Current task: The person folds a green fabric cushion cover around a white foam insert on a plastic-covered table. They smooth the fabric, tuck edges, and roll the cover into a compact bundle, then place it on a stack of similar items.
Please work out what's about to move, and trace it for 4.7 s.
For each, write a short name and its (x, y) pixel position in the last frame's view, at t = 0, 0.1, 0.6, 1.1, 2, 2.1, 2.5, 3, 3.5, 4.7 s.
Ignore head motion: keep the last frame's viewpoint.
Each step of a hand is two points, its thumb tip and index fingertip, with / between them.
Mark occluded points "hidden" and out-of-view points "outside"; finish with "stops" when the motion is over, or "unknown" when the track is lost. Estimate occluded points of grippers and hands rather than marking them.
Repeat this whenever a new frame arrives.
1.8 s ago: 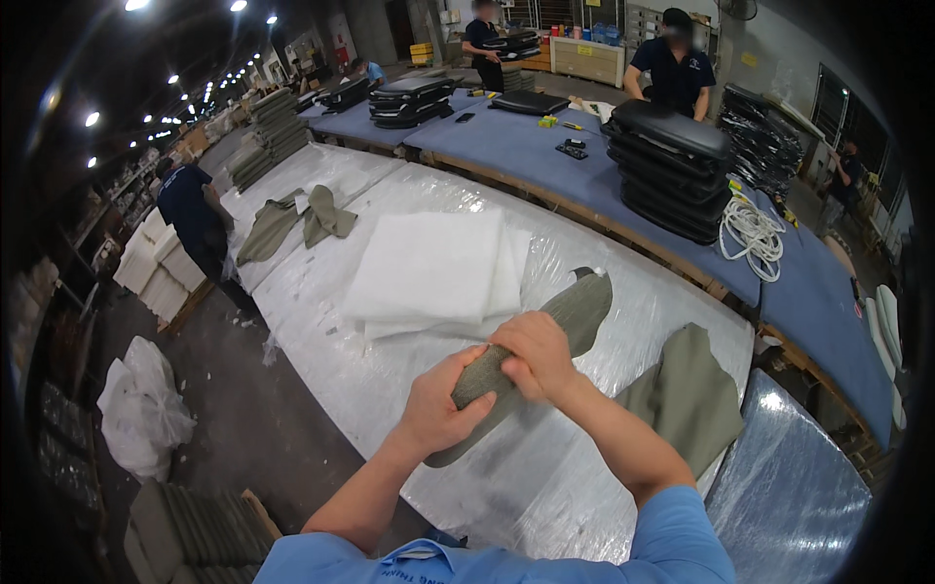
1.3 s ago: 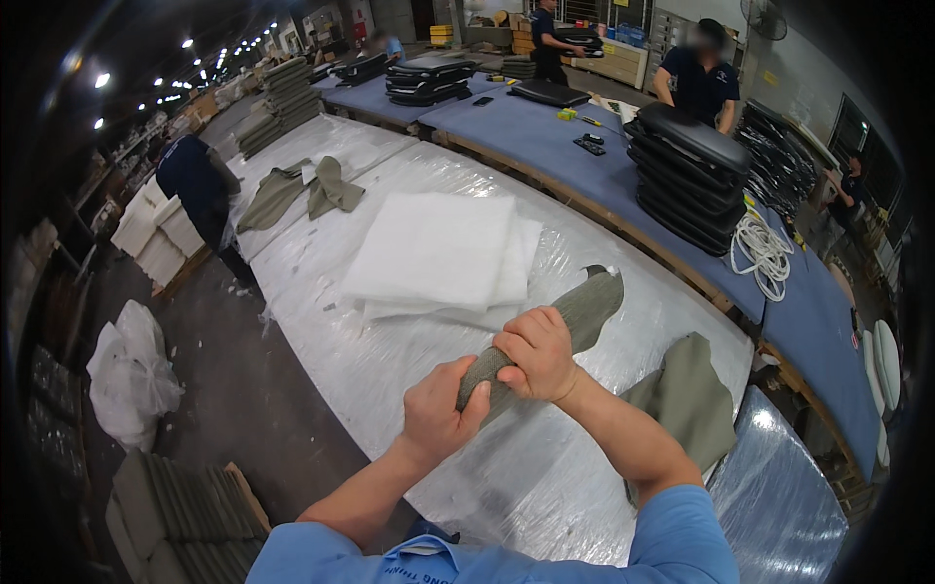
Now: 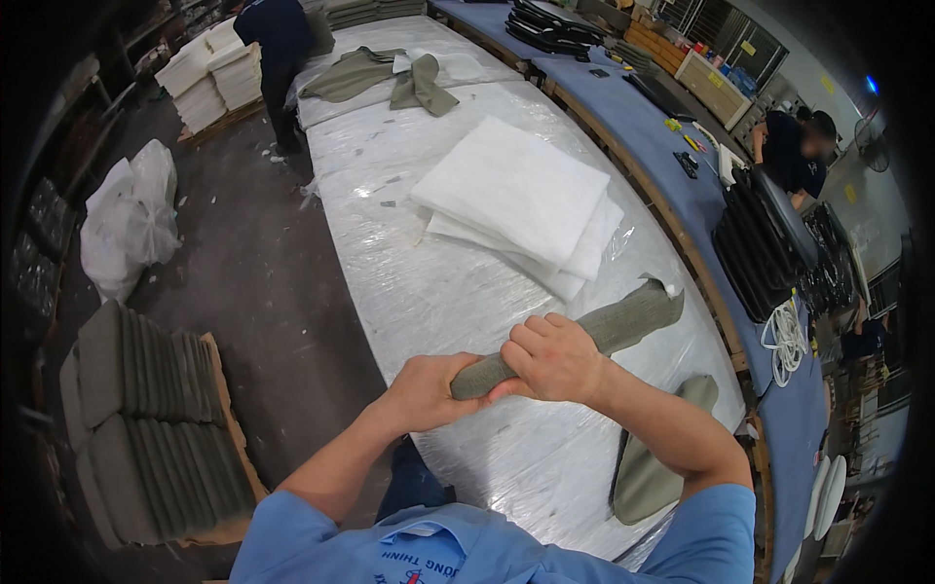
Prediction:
green fabric-covered cushion: (562, 346) (565, 348) (567, 350) (573, 350) (583, 362) (581, 363) (569, 371) (580, 356) (574, 372) (571, 371)
left hand: (492, 403)/(486, 368) (492, 409)/(487, 367) (512, 401)/(506, 338) (529, 383)/(503, 364) (543, 396)/(529, 357) (545, 396)/(524, 362) (537, 403)/(514, 377) (563, 381)/(572, 314) (572, 384)/(552, 360) (594, 373)/(601, 321)
right hand: (495, 396)/(521, 358) (496, 395)/(522, 358) (537, 386)/(551, 321) (531, 372)/(552, 341) (577, 368)/(588, 333) (574, 370)/(586, 336) (569, 344)/(585, 347) (598, 352)/(608, 311) (599, 333)/(610, 333) (636, 327)/(639, 309)

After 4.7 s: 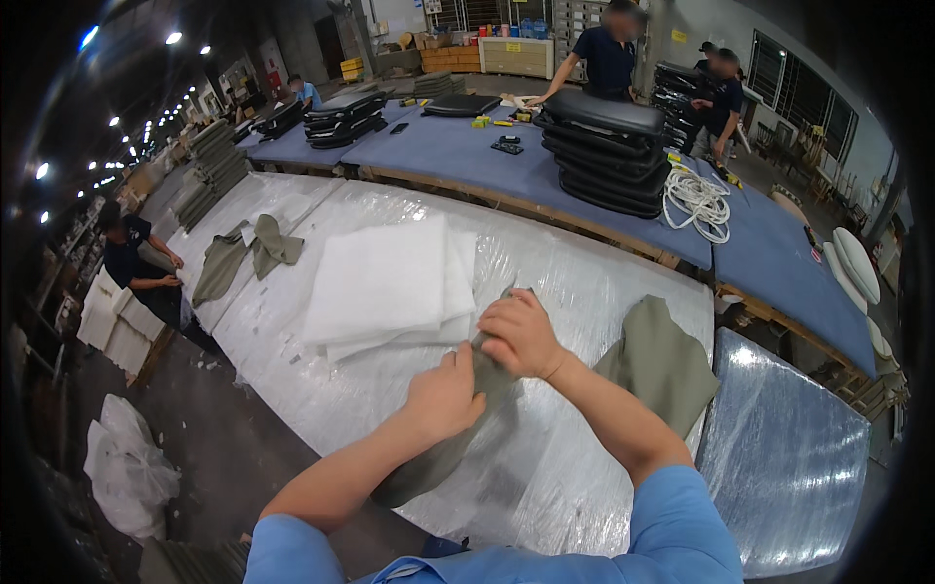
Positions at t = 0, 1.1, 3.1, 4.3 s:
green fabric-covered cushion: (460, 409) (457, 414) (518, 535) (496, 540)
left hand: (484, 397)/(463, 353) (420, 471)/(396, 427) unknown
right hand: (485, 340)/(486, 321) (495, 338)/(509, 345) (610, 475)/(643, 469) (586, 496)/(594, 493)

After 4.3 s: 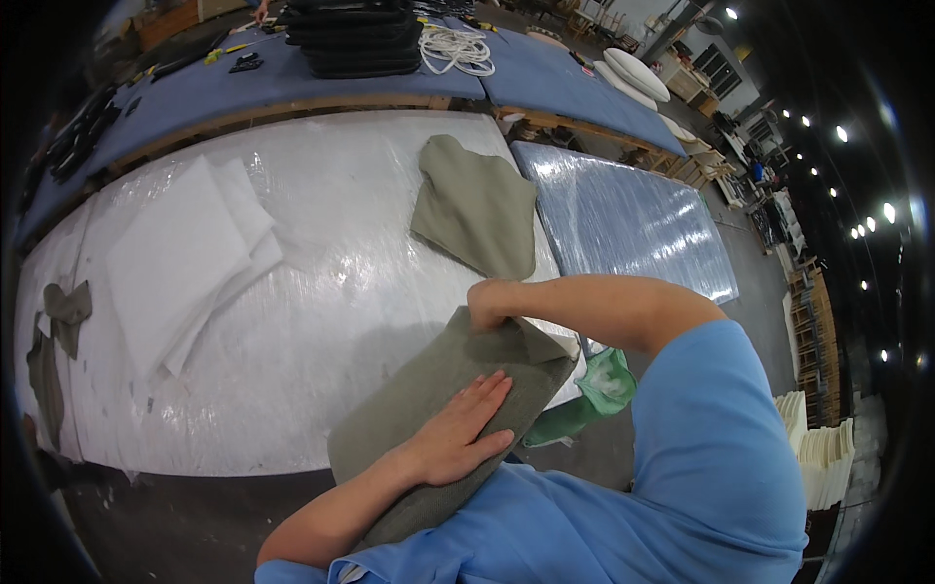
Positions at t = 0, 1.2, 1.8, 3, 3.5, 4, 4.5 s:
green fabric-covered cushion: (450, 409) (451, 421) (457, 433) (418, 434) (405, 420) (402, 430) (377, 427)
left hand: (506, 434)/(501, 377) (420, 384)/(412, 373) (429, 388)/(419, 375) (359, 516)/(375, 499) (394, 484)/(347, 454) (253, 416)/(262, 381) (259, 444)/(240, 405)
right hand: (484, 319)/(487, 315) (453, 330)/(476, 319) (464, 326)/(463, 321) (416, 375)/(398, 359) (412, 472)/(358, 441) (339, 429)/(330, 386) (237, 375)/(223, 392)

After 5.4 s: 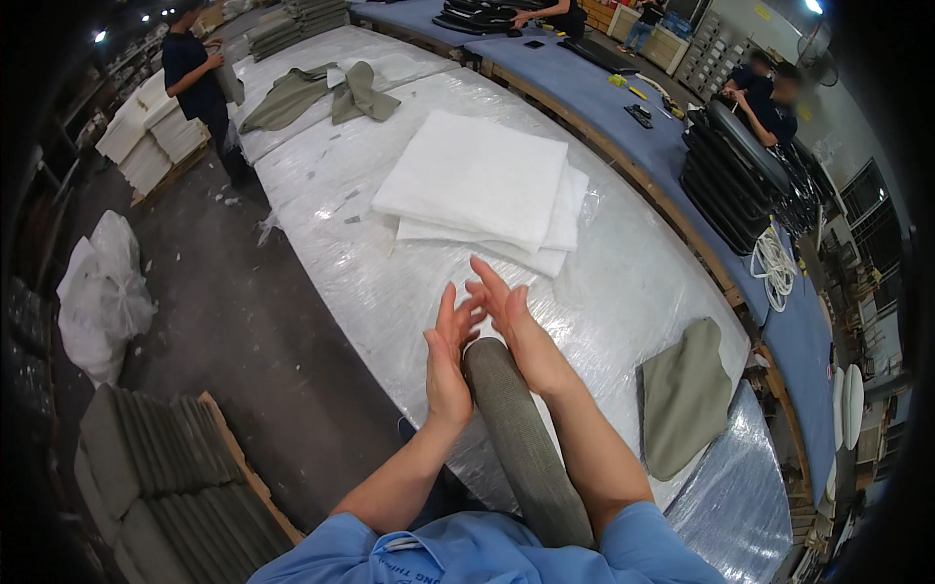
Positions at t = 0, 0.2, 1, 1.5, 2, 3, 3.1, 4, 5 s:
green fabric-covered cushion: (522, 441) (522, 441) (528, 432) (539, 429) (528, 436) (508, 456) (507, 456) (536, 452) (513, 455)
left hand: (425, 331)/(457, 286) (425, 308)/(446, 264) (433, 296)/(451, 257) (481, 279)/(471, 244) (458, 291)/(479, 262) (444, 393)/(421, 331) (447, 386)/(423, 328) (508, 370)/(507, 327) (506, 396)/(504, 346)
right hand: (519, 285)/(475, 267) (505, 274)/(468, 257) (559, 277)/(497, 248) (557, 296)/(508, 248) (559, 300)/(515, 250) (511, 363)/(484, 293) (511, 362)/(482, 293) (614, 334)/(569, 291) (574, 387)/(543, 342)

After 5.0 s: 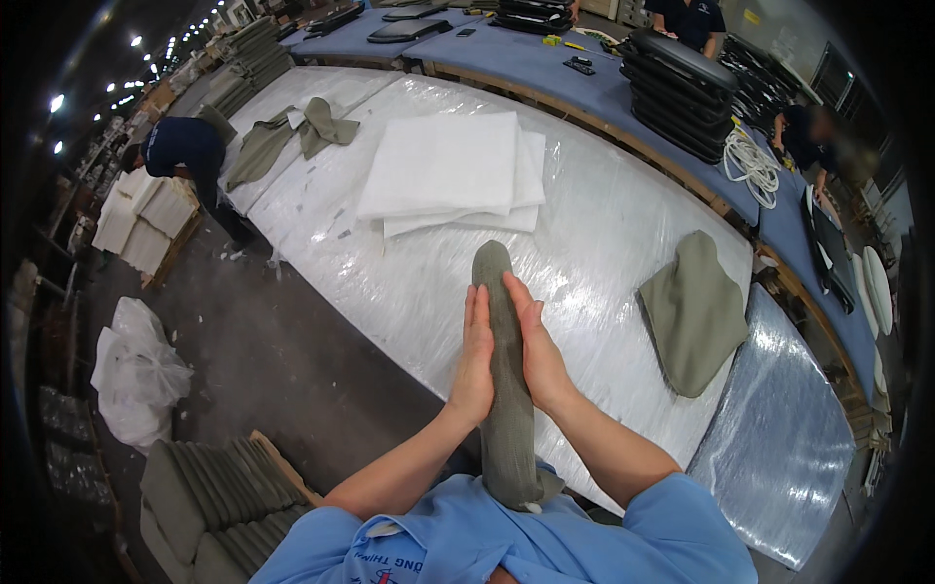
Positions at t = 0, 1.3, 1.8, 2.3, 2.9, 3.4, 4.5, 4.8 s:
green fabric-covered cushion: (507, 380) (456, 372) (441, 369) (434, 375) (474, 380) (480, 366) (469, 357) (471, 338)
left hand: (483, 325)/(477, 288) (444, 409)/(436, 351) (416, 419)/(424, 360) (409, 427)/(413, 367) (446, 427)/(449, 372) (452, 340)/(460, 304) (484, 232)/(491, 234) (449, 207)/(459, 219)
right hand: (536, 300)/(508, 275) (473, 383)/(485, 325) (456, 408)/(470, 352) (454, 426)/(467, 370) (497, 431)/(511, 383) (515, 345)/(514, 313) (509, 403)/(511, 363) (571, 453)/(583, 424)

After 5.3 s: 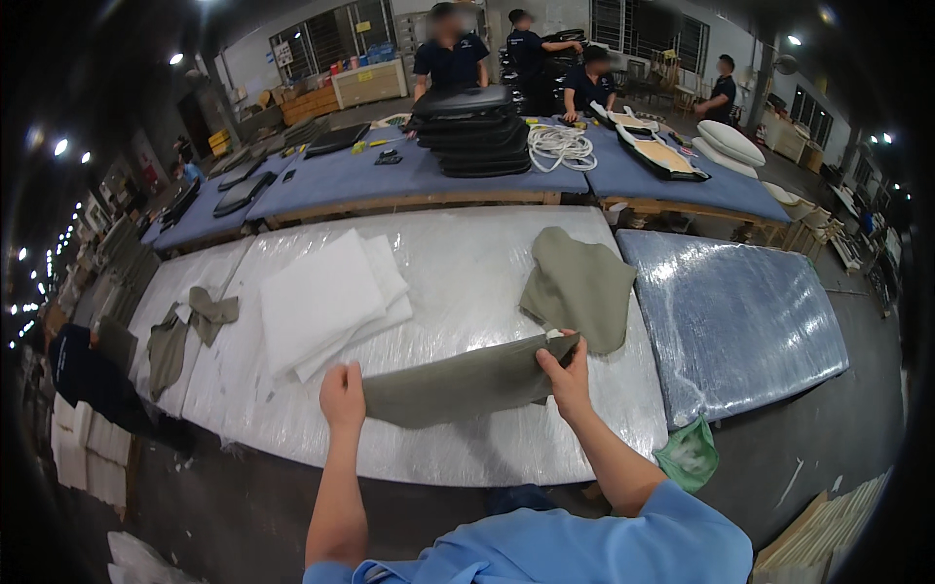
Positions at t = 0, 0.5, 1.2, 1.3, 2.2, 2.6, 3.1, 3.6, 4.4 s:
green fabric-covered cushion: (460, 383) (510, 358) (504, 370) (500, 371) (489, 360) (489, 361) (488, 360) (483, 368) (505, 346)
left hand: (356, 368)/(352, 377) (508, 452)/(492, 422) (476, 309)/(464, 289) (477, 299)/(467, 273) (442, 260)/(449, 269) (430, 267)/(437, 276) (433, 253)/(439, 263) (452, 262)/(440, 249) (476, 261)/(483, 263)
right hand: (540, 352)/(560, 330) (539, 277)/(535, 289) (513, 264)/(510, 269) (515, 263)/(513, 267) (479, 253)/(468, 256) (476, 247)/(465, 259) (472, 248)/(463, 264) (469, 255)/(462, 267) (496, 241)/(495, 254)

